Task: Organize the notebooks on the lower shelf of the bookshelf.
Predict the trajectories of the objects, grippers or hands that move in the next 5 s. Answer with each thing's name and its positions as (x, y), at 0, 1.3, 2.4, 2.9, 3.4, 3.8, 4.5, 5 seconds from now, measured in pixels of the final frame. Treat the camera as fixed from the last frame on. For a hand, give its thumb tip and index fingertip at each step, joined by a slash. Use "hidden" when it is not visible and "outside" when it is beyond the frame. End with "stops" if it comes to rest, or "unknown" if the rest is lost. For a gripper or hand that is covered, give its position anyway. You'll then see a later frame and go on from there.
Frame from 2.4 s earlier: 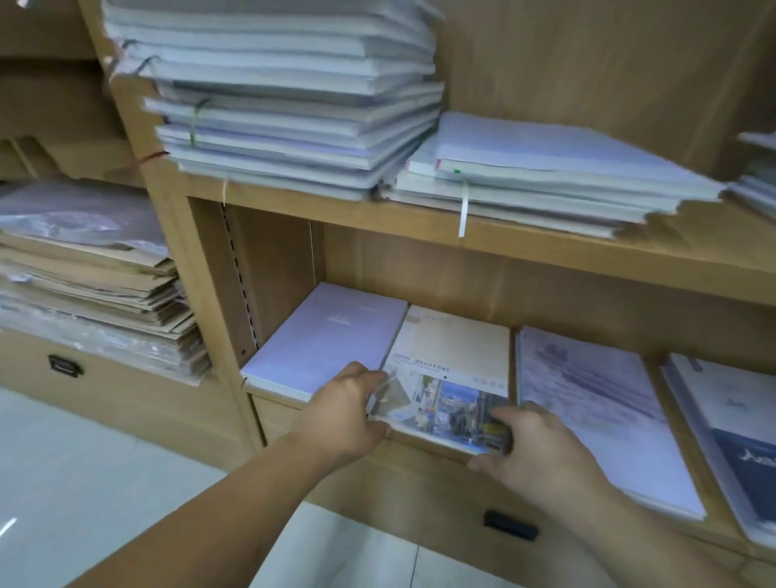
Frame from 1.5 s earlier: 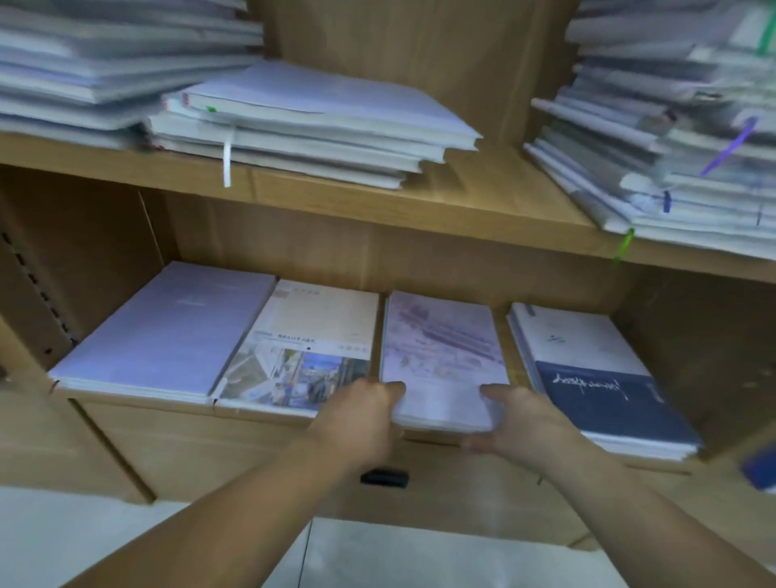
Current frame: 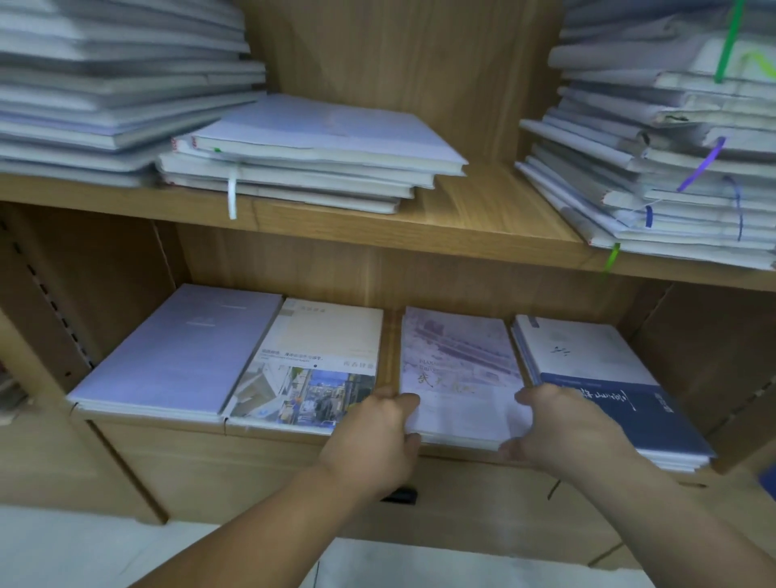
cream notebook stack with street photo cover: (312, 364) (308, 362) (324, 365) (324, 362) (328, 354) stops
lilac patterned notebook stack: (461, 376) (457, 360) stops
plain lavender notebook stack: (184, 349) (184, 349) (184, 349) (184, 349) (174, 352) (169, 350) (161, 348) (138, 350)
left hand: (415, 430)/(409, 420) (276, 428)/(261, 400) (273, 427)/(267, 411) (276, 418)/(278, 397) (130, 422)/(143, 396) (88, 424)/(96, 387) (117, 424)/(115, 384) (126, 408)/(117, 372)
right hand: (497, 447)/(515, 402) (312, 428)/(345, 381) (324, 437)/(347, 399) (331, 433)/(348, 394) (185, 429)/(226, 383) (165, 415)/(203, 375) (182, 410)/(216, 375) (162, 415)/(205, 386)

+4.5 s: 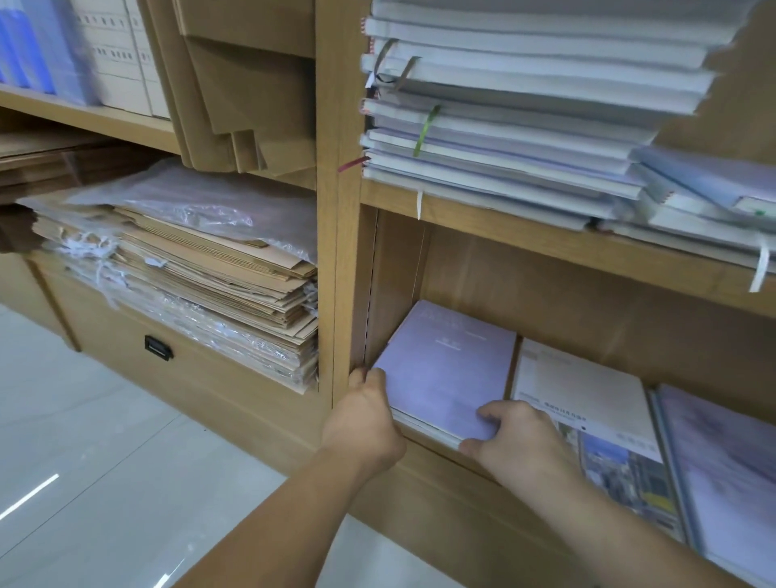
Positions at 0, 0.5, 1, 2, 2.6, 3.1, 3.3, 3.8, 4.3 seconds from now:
plain lavender notebook stack: (449, 370) (448, 371) (440, 372) (438, 372) (748, 475) stops
blue Ferris wheel notebook bundle with white ribbon: (715, 188) (715, 188) (715, 188) (715, 188) (715, 188) (715, 188) (621, 232) (616, 242) (624, 272)
left hand: (388, 426)/(386, 386) (397, 414)/(385, 375) (376, 404)/(375, 382) (376, 405)/(374, 375) (405, 402)/(394, 363) outside outside outside outside
right hand: (458, 437)/(478, 408) (446, 437)/(472, 417) (451, 440)/(473, 414) (452, 441)/(473, 410) (475, 430)/(495, 421) outside outside outside outside

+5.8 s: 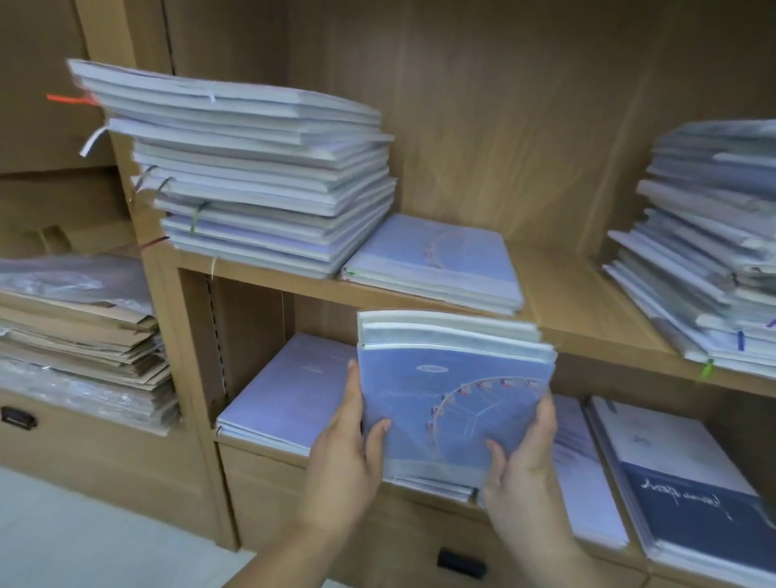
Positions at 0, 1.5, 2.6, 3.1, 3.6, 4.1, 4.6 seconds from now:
blue Ferris wheel notebook bundle with white ribbon: (451, 406) (302, 440) (291, 393) (283, 389) (282, 382) (277, 385) (276, 386)
left hand: (388, 415)/(358, 353) (209, 474)/(238, 436) (196, 435)/(225, 404) (229, 432)/(229, 405) (232, 428)/(228, 388) (223, 429)/(233, 400) (219, 446)/(218, 411)
right hand: (489, 443)/(540, 378) (358, 444)/(356, 405) (298, 427)/(346, 397) (279, 449)/(330, 391) (284, 444)/(331, 385) (289, 446)/(329, 391) (293, 441)/(332, 393)

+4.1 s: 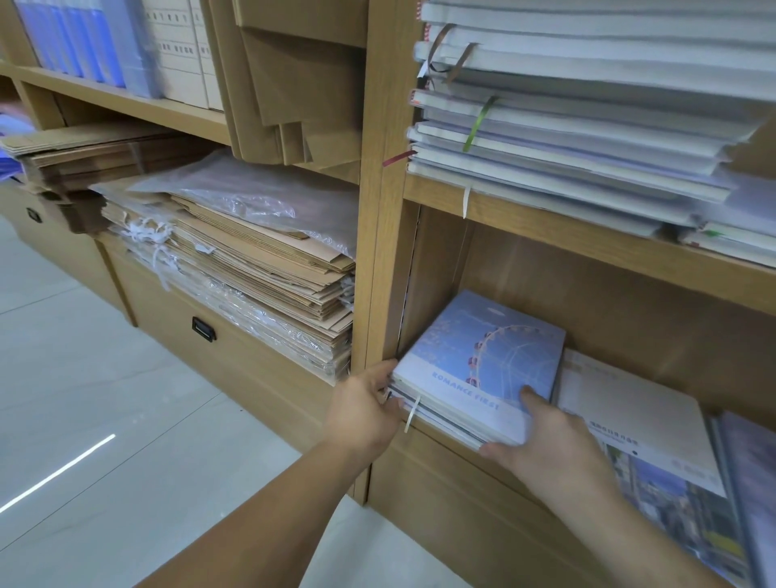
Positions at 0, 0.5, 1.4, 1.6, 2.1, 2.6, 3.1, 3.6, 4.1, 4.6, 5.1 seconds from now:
blue Ferris wheel notebook bundle with white ribbon: (481, 367) (481, 368) (485, 366) (503, 365) stops
blue Ferris wheel notebook bundle: (742, 218) (742, 218) (742, 218) (742, 218) (742, 218) (769, 232) outside outside outside (724, 446) (689, 459)
left hand: (397, 397)/(415, 368) (390, 414)/(388, 373) (396, 399)/(401, 364) (389, 405)/(400, 395) (560, 171)/(552, 124) outside/(747, 188) outside outside outside (668, 466)/(692, 397) (624, 469)/(632, 401)
right hand: (478, 442)/(523, 385) (484, 438)/(527, 388) (501, 438)/(526, 400) (516, 431)/(537, 407) outside outside outside outside outside outside outside

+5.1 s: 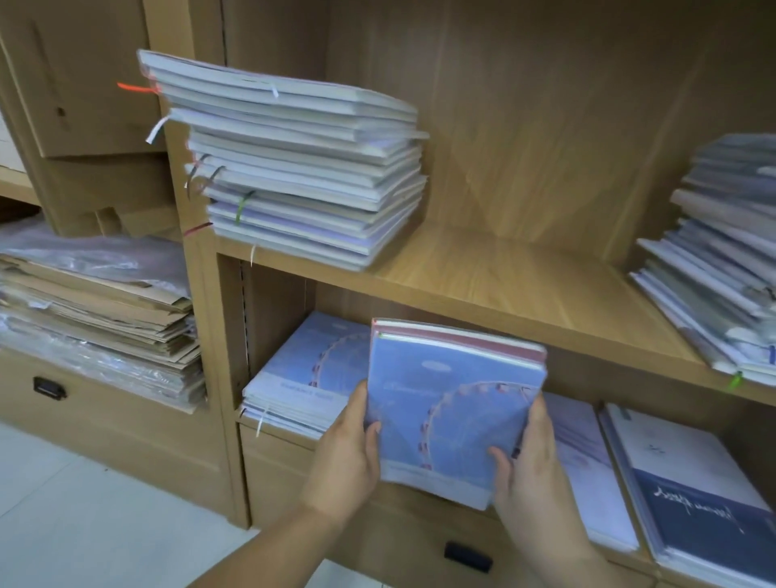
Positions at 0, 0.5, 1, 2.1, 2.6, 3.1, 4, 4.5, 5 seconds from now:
blue Ferris wheel notebook bundle: (452, 410) (428, 483) (446, 429) (427, 408) stops
left hand: (381, 419)/(381, 374) (366, 469)/(377, 431) (385, 418)/(395, 391) (380, 452)/(374, 439) (383, 443)/(376, 424) (378, 446)/(365, 448) (379, 448)/(365, 449) (382, 448)/(361, 450) (377, 453)/(381, 428)
right hand: (490, 447)/(528, 387) (487, 474)/(493, 416) (477, 432)/(490, 395) (440, 480)/(469, 444) (444, 474)/(467, 426) (444, 476)/(470, 434) (455, 478)/(471, 440) (449, 482)/(470, 437) (455, 486)/(467, 443)

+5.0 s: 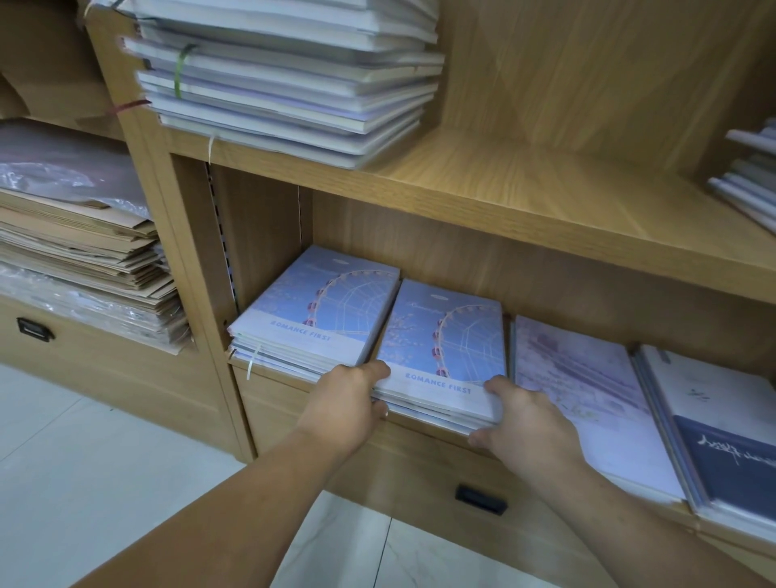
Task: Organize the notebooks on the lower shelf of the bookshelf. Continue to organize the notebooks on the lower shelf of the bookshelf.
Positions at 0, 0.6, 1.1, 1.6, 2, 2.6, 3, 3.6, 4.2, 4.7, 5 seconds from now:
glossy sky scenery notebook bundle: hidden hidden hidden outside outside (366, 1) outside (590, 370) (669, 431) (648, 397) (635, 399)
left hand: (383, 397)/(387, 370) (378, 402)/(369, 399) (302, 369)/(293, 301) outside outside outside outside (526, 421)/(559, 307) (613, 466)/(617, 374) (591, 428)/(589, 340) (581, 432)/(586, 348)
right hand: (471, 433)/(485, 387) (480, 435)/(502, 393) (403, 342)/(436, 346) outside outside outside outside (727, 502)/outside outside (742, 481)/outside (723, 495)/outside

